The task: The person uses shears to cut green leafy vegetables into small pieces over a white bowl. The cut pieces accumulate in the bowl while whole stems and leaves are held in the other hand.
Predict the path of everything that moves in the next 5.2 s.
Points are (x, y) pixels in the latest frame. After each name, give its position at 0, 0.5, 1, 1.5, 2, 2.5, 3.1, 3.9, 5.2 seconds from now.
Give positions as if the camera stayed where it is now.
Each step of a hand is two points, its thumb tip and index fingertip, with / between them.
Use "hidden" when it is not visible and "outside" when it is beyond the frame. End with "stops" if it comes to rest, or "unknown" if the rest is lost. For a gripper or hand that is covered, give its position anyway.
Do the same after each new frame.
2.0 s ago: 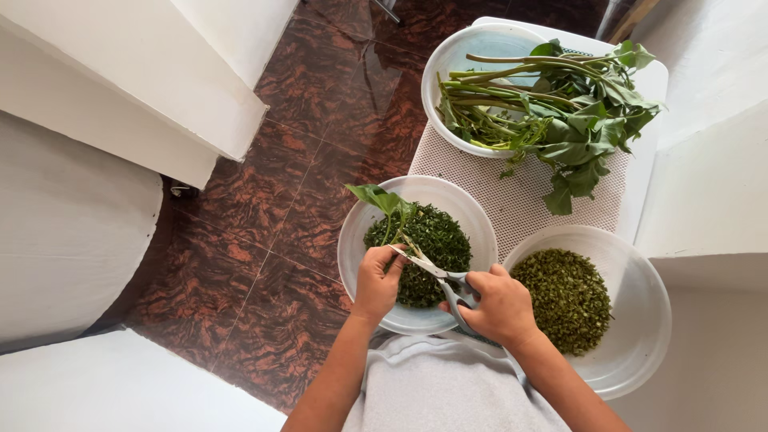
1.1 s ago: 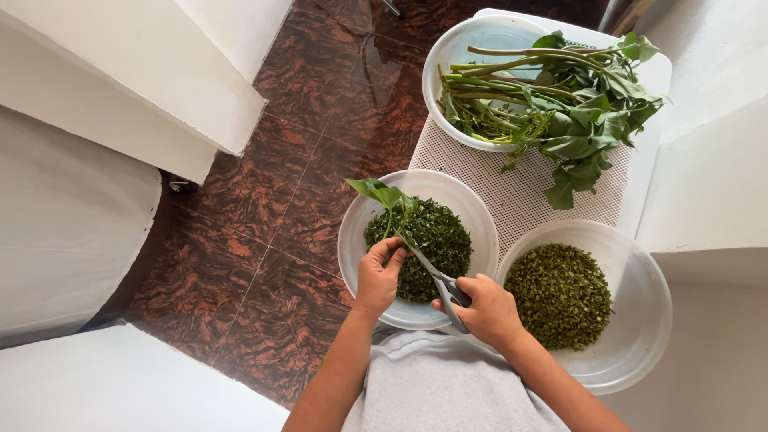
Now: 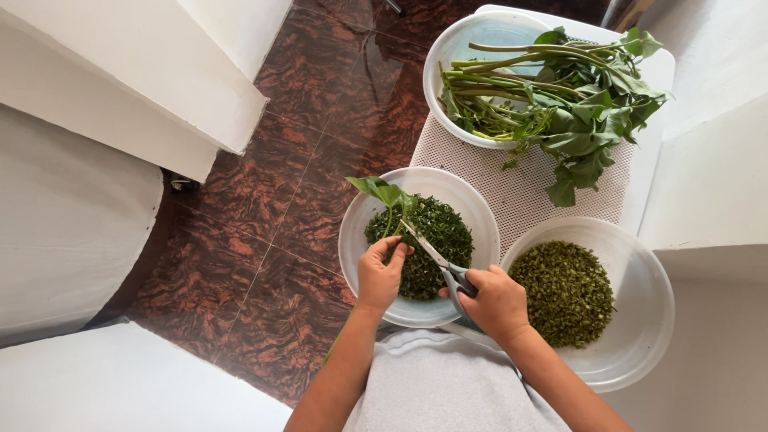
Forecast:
left hand: (404, 244)/(407, 240) (408, 248)/(409, 244) (403, 248)/(407, 244) (406, 251)/(410, 248) (407, 248)/(413, 244) (410, 260)/(411, 257) (410, 259)/(411, 259) (407, 252)/(408, 246) (403, 247)/(405, 240)
right hand: (441, 291)/(470, 289) (438, 297)/(470, 294) (439, 301)/(472, 292) (437, 301)/(468, 294) (437, 296)/(464, 290) (450, 301)/(481, 290) (452, 302)/(481, 292) (435, 304)/(465, 296) (433, 298)/(459, 293)

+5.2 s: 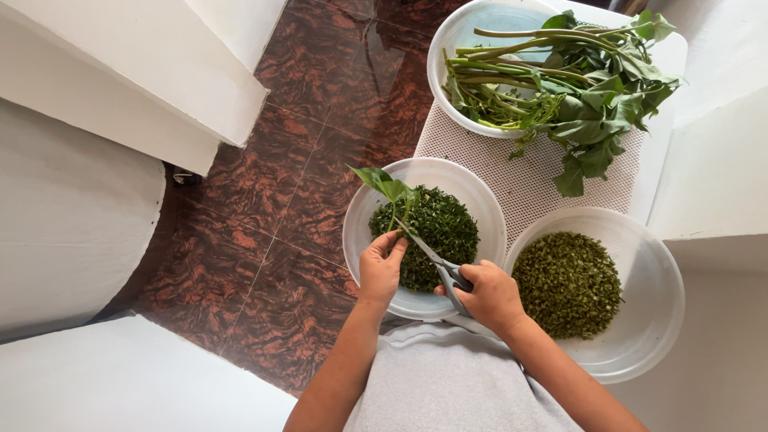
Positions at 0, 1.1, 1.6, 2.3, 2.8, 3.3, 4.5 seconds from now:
gray-handled scissors: (439, 262) (444, 258) (449, 256) (452, 258) (457, 264) (459, 262) (443, 264)
left hand: (405, 239)/(407, 232) (409, 244)/(411, 241) (408, 245)/(410, 237) (408, 247)/(408, 241) (414, 262)/(415, 255) (413, 255)/(413, 248) (406, 239)/(406, 234)
right hand: (436, 290)/(462, 284) (445, 289)/(474, 277) (448, 291)/(478, 280) (452, 291)/(480, 280) (467, 297)/(485, 272) (468, 297)/(490, 276) (445, 299)/(473, 290)

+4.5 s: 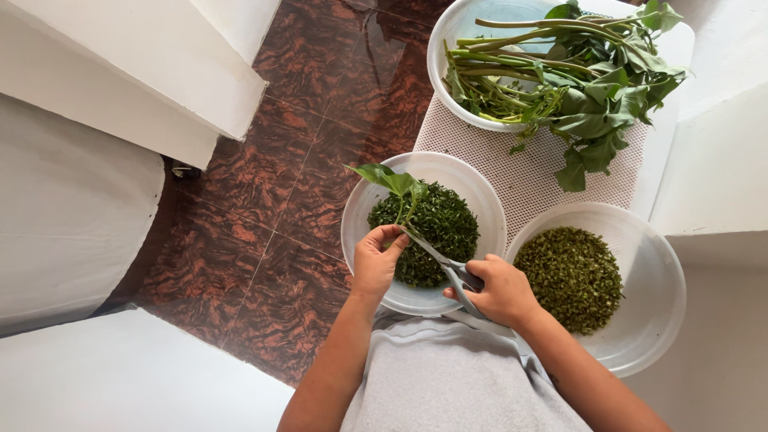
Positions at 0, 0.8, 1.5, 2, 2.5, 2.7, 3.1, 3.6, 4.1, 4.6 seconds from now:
gray-handled scissors: (444, 260) (441, 262) (440, 265) (439, 267) (447, 260) (447, 247) (424, 245) (427, 243) (437, 226) (439, 216)
long green stem with leaves: (402, 220) (404, 219) (405, 218) (405, 218) (405, 217) (406, 217) (409, 218) (425, 229) stops
left hand: (407, 235)/(406, 230) (405, 233)/(404, 228) (404, 235)/(401, 228) (403, 236)/(400, 228) (405, 239)/(406, 232) (415, 245)/(412, 224) (424, 257)/(423, 224) (422, 260)/(422, 230) (426, 251)/(428, 242) (424, 252)/(424, 238)
right hand: (445, 295)/(474, 286) (440, 295)/(466, 289) (438, 297)/(465, 294) (438, 298)/(465, 297) (446, 293)/(469, 285) (447, 279)/(460, 267) (433, 270)/(442, 256) (431, 271)/(440, 259) (434, 253)/(434, 244) (436, 251)/(432, 243)

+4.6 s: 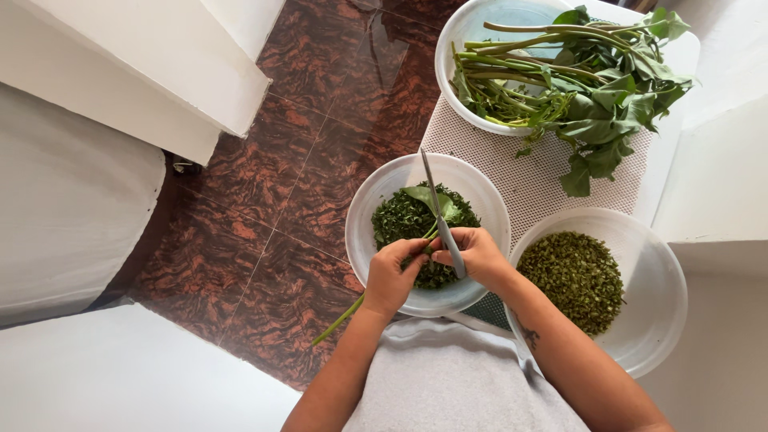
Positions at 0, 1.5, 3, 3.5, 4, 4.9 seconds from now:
gray-handled scissors: (440, 221) (442, 236) (447, 263) stops
left hand: (424, 257)/(425, 243) (413, 245)/(416, 237) (410, 244)/(399, 232) (411, 244)/(399, 231) (412, 247)/(409, 245) (407, 245)/(405, 238)
right hand: (436, 256)/(433, 248) (431, 264)/(437, 264) (451, 299)/(481, 289) stops

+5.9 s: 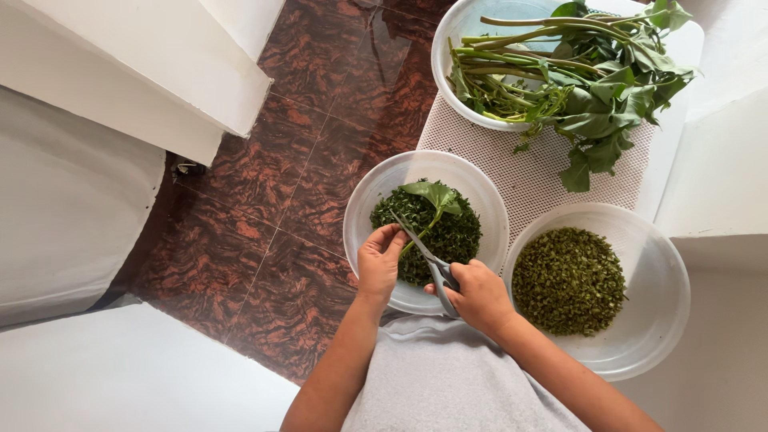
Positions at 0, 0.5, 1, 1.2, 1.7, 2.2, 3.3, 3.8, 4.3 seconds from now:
gray-handled scissors: (431, 258) (433, 259) (439, 256) (442, 259) (447, 260) (443, 261) (446, 261) (445, 268) (469, 268)
left hand: (403, 233)/(405, 227) (404, 236)/(408, 230) (404, 240)/(406, 235) (407, 244)/(410, 240) (405, 243)/(409, 240) (405, 243)/(409, 242) (407, 245)/(408, 242) (408, 245)/(413, 243) (416, 237)/(412, 234)
right hand: (426, 290)/(456, 285) (430, 294)/(464, 288) (438, 294)/(470, 287) (444, 296)/(474, 287) (450, 296)/(480, 289) (446, 293)/(476, 285) (447, 294)/(473, 288) (446, 302)/(476, 301) (467, 296)/(483, 301)

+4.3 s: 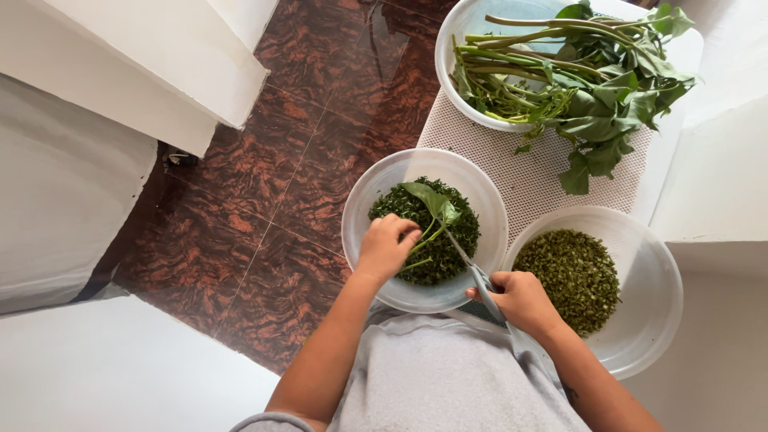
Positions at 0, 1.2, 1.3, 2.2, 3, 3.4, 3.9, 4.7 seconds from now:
gray-handled scissors: (472, 266) (470, 200) (468, 201) (468, 198) (470, 198) (479, 193) (467, 199) (469, 218)
long green stem with leaves: (418, 246) (441, 228) (441, 228) (443, 223) (437, 223) (440, 223) (433, 223) (432, 222)
left hand: (419, 234)/(415, 231) (446, 237)/(450, 225) (447, 237)/(452, 223) (448, 240)/(465, 225) (446, 230)/(447, 209) (444, 231)/(447, 222) (437, 228)/(437, 222) (433, 227)/(434, 220)
right hand: (469, 294)/(484, 299) (459, 230)/(461, 221) (460, 234)/(459, 227) (466, 239)/(462, 231) (454, 229)/(457, 223) (459, 227)/(460, 223) (450, 233)/(450, 225) (451, 249)/(460, 243)

